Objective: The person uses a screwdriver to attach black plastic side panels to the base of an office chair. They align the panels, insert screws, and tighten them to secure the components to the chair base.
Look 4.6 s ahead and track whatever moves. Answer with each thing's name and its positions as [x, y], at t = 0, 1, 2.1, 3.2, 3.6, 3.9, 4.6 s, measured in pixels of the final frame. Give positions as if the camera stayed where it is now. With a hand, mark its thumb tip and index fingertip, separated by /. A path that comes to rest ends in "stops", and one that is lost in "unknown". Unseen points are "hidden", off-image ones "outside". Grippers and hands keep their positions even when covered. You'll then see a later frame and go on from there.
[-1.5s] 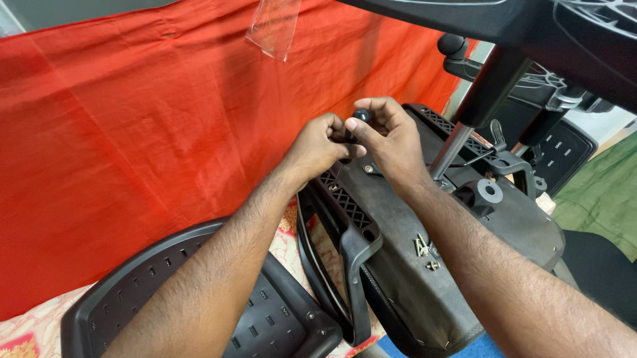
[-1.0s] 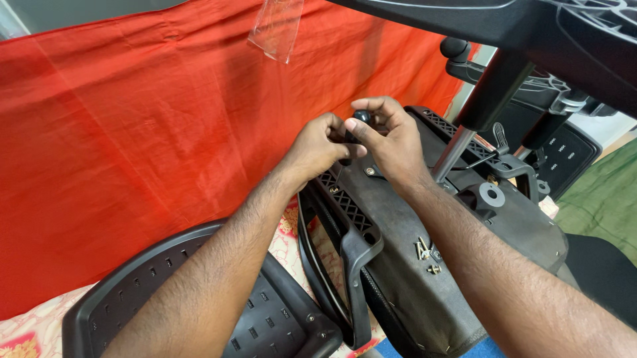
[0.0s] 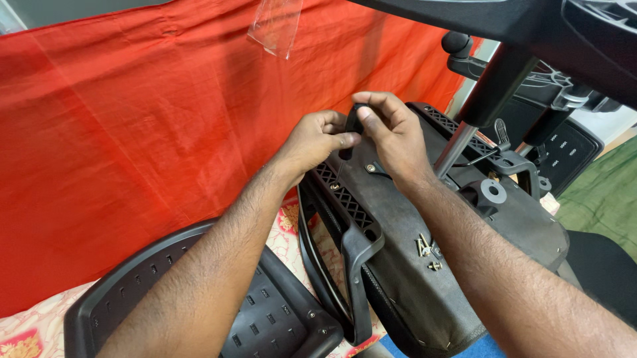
left hand: [358, 138]/[356, 129] [354, 138]/[358, 128] [356, 139]/[355, 125] [347, 145]/[351, 123] [347, 146]/[354, 126] [352, 155]/[340, 131] [358, 151]/[351, 127]
right hand: [361, 112]/[356, 100] [363, 111]/[354, 101] [359, 109]/[354, 99] [358, 111]/[354, 98] [355, 112]/[352, 101] [345, 119]/[349, 104] [346, 116]/[351, 99]

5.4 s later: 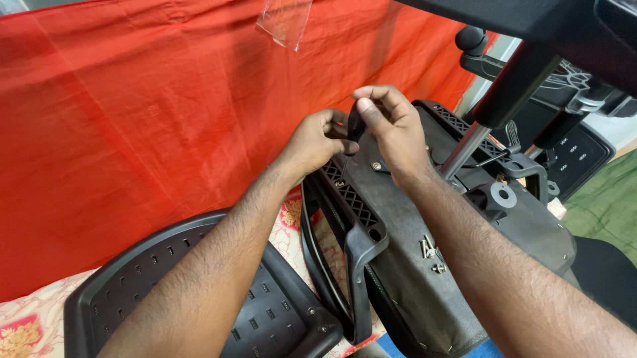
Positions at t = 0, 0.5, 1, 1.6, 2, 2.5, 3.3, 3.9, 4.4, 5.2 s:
black-handled screwdriver: [354, 129] [353, 128] [354, 128] [350, 128] [356, 124] [355, 126] [373, 142] [381, 145] [378, 139] [373, 131]
left hand: [352, 147]/[355, 124] [359, 147]/[353, 123] [353, 147]/[357, 126] [358, 146]/[350, 125] [355, 141]/[360, 119] [359, 145]/[360, 125] [336, 164]/[335, 156] [333, 182]/[331, 179] stops
right hand: [362, 103]/[358, 96] [361, 109]/[354, 98] [367, 108]/[360, 95] [358, 108]/[354, 96] [365, 109]/[362, 88] [358, 115]/[355, 94] [384, 120]/[388, 107] [391, 124]/[400, 111] [385, 108]/[399, 106] [373, 100]/[389, 92]

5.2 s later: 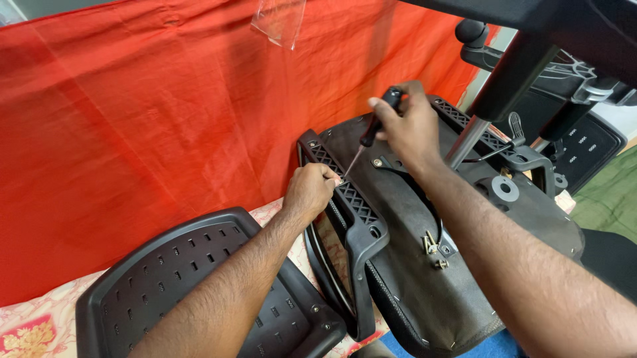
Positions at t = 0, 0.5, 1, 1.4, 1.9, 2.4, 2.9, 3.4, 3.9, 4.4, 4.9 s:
black-handled screwdriver: [373, 129] [395, 148] [472, 164] [465, 152] [483, 135] [534, 121] [533, 134] [541, 146] [530, 116] [529, 99] [486, 81]
black office chair with armrests: [446, 186] [446, 186] [438, 184] [440, 179] [457, 174] [528, 185] [622, 242] [609, 241] [592, 209] [538, 175] [472, 141]
left hand: [337, 180]/[335, 182] [337, 182]/[335, 181] [334, 180]/[314, 175] [336, 171]/[339, 180] [340, 172]/[342, 175] [352, 190]/[347, 190] [350, 305]/[360, 342] [365, 303]/[348, 296] [380, 292]/[391, 286] [304, 289]/[353, 291] [329, 268]/[352, 258]
right hand: [372, 98]/[388, 90] [419, 116]/[414, 125] [462, 144]/[472, 137] [462, 104]/[504, 91] [494, 69]/[520, 62] [555, 41]/[575, 34] [539, 61]/[565, 36] [541, 59]/[551, 44] [544, 30]/[550, 20] [544, 10]/[539, 4] [489, 2]/outside

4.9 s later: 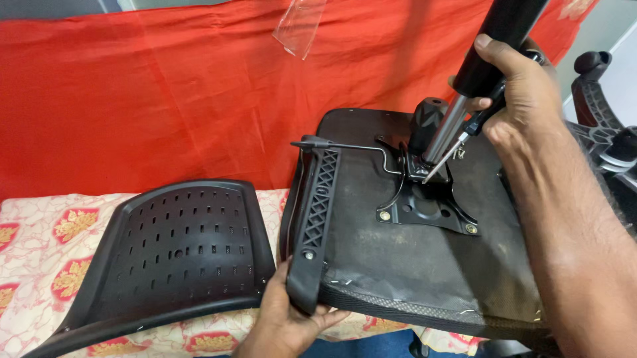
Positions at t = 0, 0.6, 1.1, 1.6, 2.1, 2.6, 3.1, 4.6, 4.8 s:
black-handled screwdriver: [479, 120] [457, 134] [503, 170] outside [602, 195] [634, 206] outside [564, 206] [548, 208]
black office chair with armrests: [426, 169] [421, 179] [415, 186] [408, 184] [420, 185] [399, 189] stops
left hand: [290, 258]/[317, 259] [307, 289]/[318, 279] [316, 304]/[347, 288] [352, 307]/[389, 317] [462, 294]/[463, 317] [486, 211]/[479, 225] [497, 213]/[500, 215] [490, 210]/[490, 212] [489, 210]/[490, 213]
right hand: [482, 42]/[495, 40] [452, 66]/[469, 57] [491, 103]/[490, 95] outside [615, 171]/outside outside outside [543, 222]/[548, 219] [532, 222]/[542, 220]

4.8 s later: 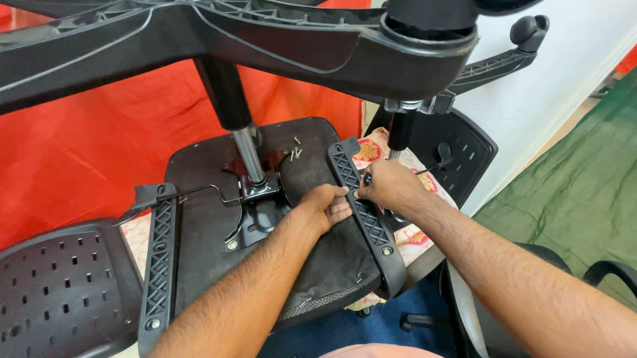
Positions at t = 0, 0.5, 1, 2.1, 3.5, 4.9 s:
black-handled screwdriver: [368, 180] [363, 183] [414, 152] [415, 179] [415, 182] [387, 191]
left hand: [344, 189]/[346, 191] [344, 189]/[348, 192] [342, 189]/[346, 190] [353, 192]/[336, 185] [360, 191]/[356, 187] [351, 187]/[341, 183]
right hand: [359, 197]/[368, 191] [355, 198]/[371, 190] [448, 93]/[442, 112] [463, 149]/[453, 157] [461, 157]/[452, 162] [424, 180]/[412, 181]

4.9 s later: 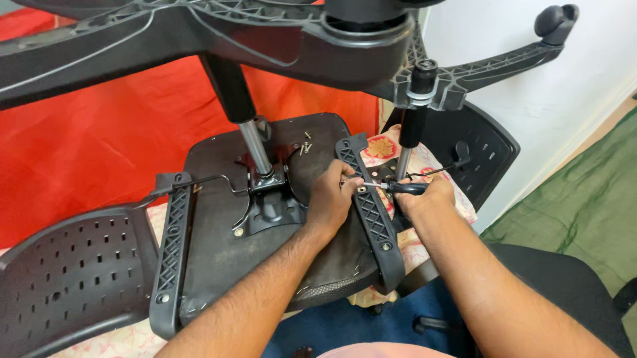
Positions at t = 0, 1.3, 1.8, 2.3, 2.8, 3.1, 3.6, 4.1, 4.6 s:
black-handled screwdriver: [400, 187] [399, 203] [392, 201] [421, 183] [420, 178] [416, 198] [416, 220] [402, 223] [408, 224]
left hand: [359, 179]/[349, 175] [334, 145]/[317, 130] [333, 175]/[322, 167] [335, 190]/[319, 174] [326, 230]/[320, 216] [347, 271]/[350, 286] [348, 278]/[359, 290] [336, 288]/[353, 310] [307, 275]/[324, 279]
right hand: [439, 178]/[426, 178] [438, 187]/[433, 187] [431, 181]/[425, 185] [466, 153]/[459, 160] [439, 138]/[444, 139] [419, 154]/[423, 152] [416, 173]/[417, 171] [433, 174]/[417, 179] [435, 182]/[445, 182]

